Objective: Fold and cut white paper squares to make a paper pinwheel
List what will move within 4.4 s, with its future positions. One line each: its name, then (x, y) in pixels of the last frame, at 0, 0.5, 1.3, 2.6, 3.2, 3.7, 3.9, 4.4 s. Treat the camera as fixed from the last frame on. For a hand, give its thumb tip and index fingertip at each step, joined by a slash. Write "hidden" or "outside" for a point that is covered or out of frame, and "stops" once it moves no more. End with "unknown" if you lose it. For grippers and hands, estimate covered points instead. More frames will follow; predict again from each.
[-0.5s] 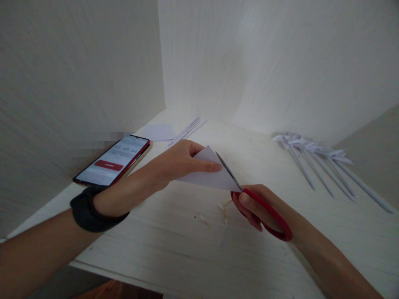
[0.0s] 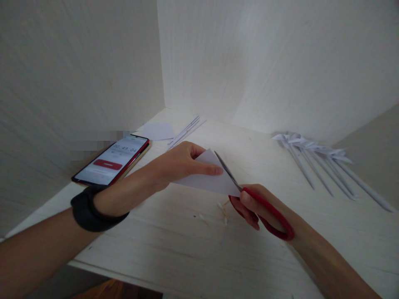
left hand: (225, 172)/(219, 173) (226, 173)/(219, 174) (225, 170)/(218, 173) (223, 165)/(220, 167) (224, 164)/(221, 168) (223, 160)/(220, 165) (221, 159)/(216, 163) (227, 166)/(222, 172)
right hand: (238, 192)/(250, 218) (237, 192)/(254, 222) (232, 193)/(250, 219) (230, 193)/(248, 216) (226, 196)/(247, 215) (228, 191)/(250, 212) (230, 190)/(250, 214) (237, 188)/(250, 218)

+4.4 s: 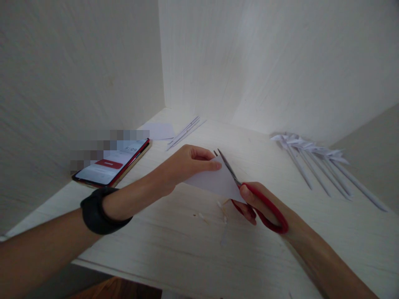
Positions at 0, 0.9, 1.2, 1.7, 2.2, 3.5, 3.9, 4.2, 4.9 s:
white paper square: (214, 178) (214, 178) (214, 178) (213, 178) (214, 181) (216, 215) (222, 208) (225, 193) (232, 185)
red-handled scissors: (247, 191) (248, 190) (247, 190) (246, 191) (247, 187) (238, 183) (246, 180) stops
left hand: (227, 165)/(222, 172) (224, 163)/(227, 168) (225, 163)/(224, 170) (224, 165)/(224, 168) (226, 168)/(218, 174) (226, 199)/(234, 198) (230, 188)/(230, 184) (228, 177)/(227, 170) (224, 169)/(230, 168)
right hand: (236, 187)/(248, 216) (239, 187)/(249, 217) (240, 188)/(252, 219) (237, 188)/(249, 219) (232, 183)/(246, 208) (243, 185)/(235, 176) (238, 188)/(235, 195) (234, 190)/(239, 196) (237, 190)/(250, 201)

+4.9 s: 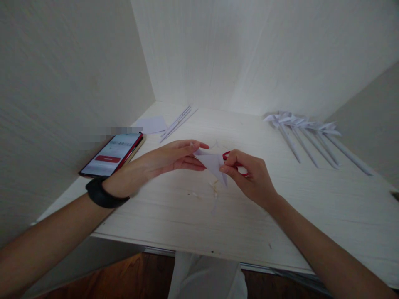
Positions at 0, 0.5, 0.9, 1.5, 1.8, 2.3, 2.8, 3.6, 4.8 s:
white paper square: (213, 163) (209, 166) (210, 150) (206, 157) (211, 162) (217, 155) (210, 161) (220, 157) (206, 154)
left hand: (202, 149)/(212, 149) (200, 159)/(207, 138) (207, 160)/(212, 150) (207, 163)/(207, 155) (209, 170)/(209, 157) (211, 161)/(219, 156) (211, 163)/(216, 164) (216, 175)/(217, 164) (209, 164)/(218, 159)
right hand: (218, 166)/(230, 175) (225, 159)/(234, 167) (226, 153)/(237, 159) (215, 163)/(216, 164) (216, 160)/(212, 152) (230, 154)/(225, 138) (230, 163)/(209, 154) (220, 159)/(224, 149) (225, 167)/(210, 148)

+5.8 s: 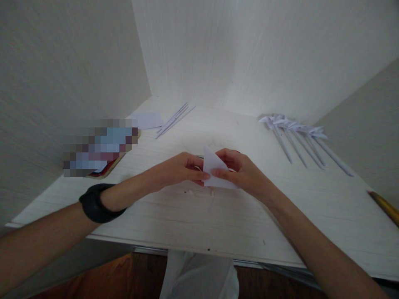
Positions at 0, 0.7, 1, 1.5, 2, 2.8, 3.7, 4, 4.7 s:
white paper square: (215, 171) (218, 168) (218, 168) (218, 169) (215, 165) (215, 167) (218, 176) (217, 177) (218, 189)
left hand: (212, 179)/(218, 177) (212, 175)/(212, 178) (211, 179)/(213, 180) (208, 184)/(213, 180) (204, 178)/(204, 170) (203, 179)/(202, 170) (202, 186)/(206, 176) (202, 189)/(205, 181) (202, 201)/(204, 193)
right hand: (212, 171)/(211, 162) (213, 167)/(212, 163) (213, 167)/(213, 163) (213, 168)/(213, 163) (217, 161)/(223, 163) (218, 162)/(219, 163) (217, 163)/(222, 167) (217, 165)/(220, 167) (216, 165)/(224, 172)

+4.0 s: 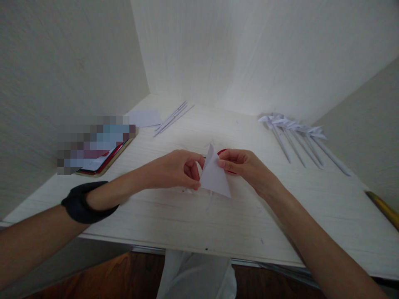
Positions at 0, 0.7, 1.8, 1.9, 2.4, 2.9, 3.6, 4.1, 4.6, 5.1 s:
white paper square: (214, 176) (216, 188) (216, 196) (216, 196) (211, 176) (210, 166) (208, 162) (205, 156) (203, 153) (200, 149)
left hand: (199, 188)/(203, 180) (199, 200)/(202, 191) (196, 203)/(204, 194) (196, 201)/(204, 193) (195, 185)/(201, 173) (193, 177)/(197, 168) (190, 174)/(194, 164) (189, 170)/(192, 161) (189, 169)/(191, 161) (188, 163)/(189, 155)

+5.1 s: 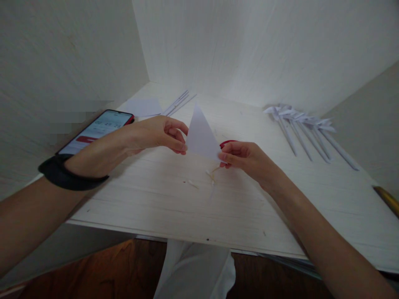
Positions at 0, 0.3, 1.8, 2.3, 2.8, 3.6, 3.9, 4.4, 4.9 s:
white paper square: (202, 137) (202, 137) (207, 174) (206, 177) (206, 174) (208, 179) (209, 180) (209, 187) (201, 183)
left hand: (189, 152)/(190, 144) (189, 153)/(190, 144) (184, 182)/(190, 175) (184, 182)/(191, 177) (183, 180)/(194, 176) (184, 183)/(190, 175) (185, 184)/(192, 176) (186, 188)/(192, 180) (184, 175)/(194, 170)
right hand: (216, 155)/(221, 160) (217, 155)/(222, 160) (210, 164)/(212, 166) (211, 158)/(219, 163) (209, 163)/(215, 164) (208, 163)/(218, 164) (208, 163)/(219, 165) (210, 159)/(219, 161) (213, 159)/(220, 162)

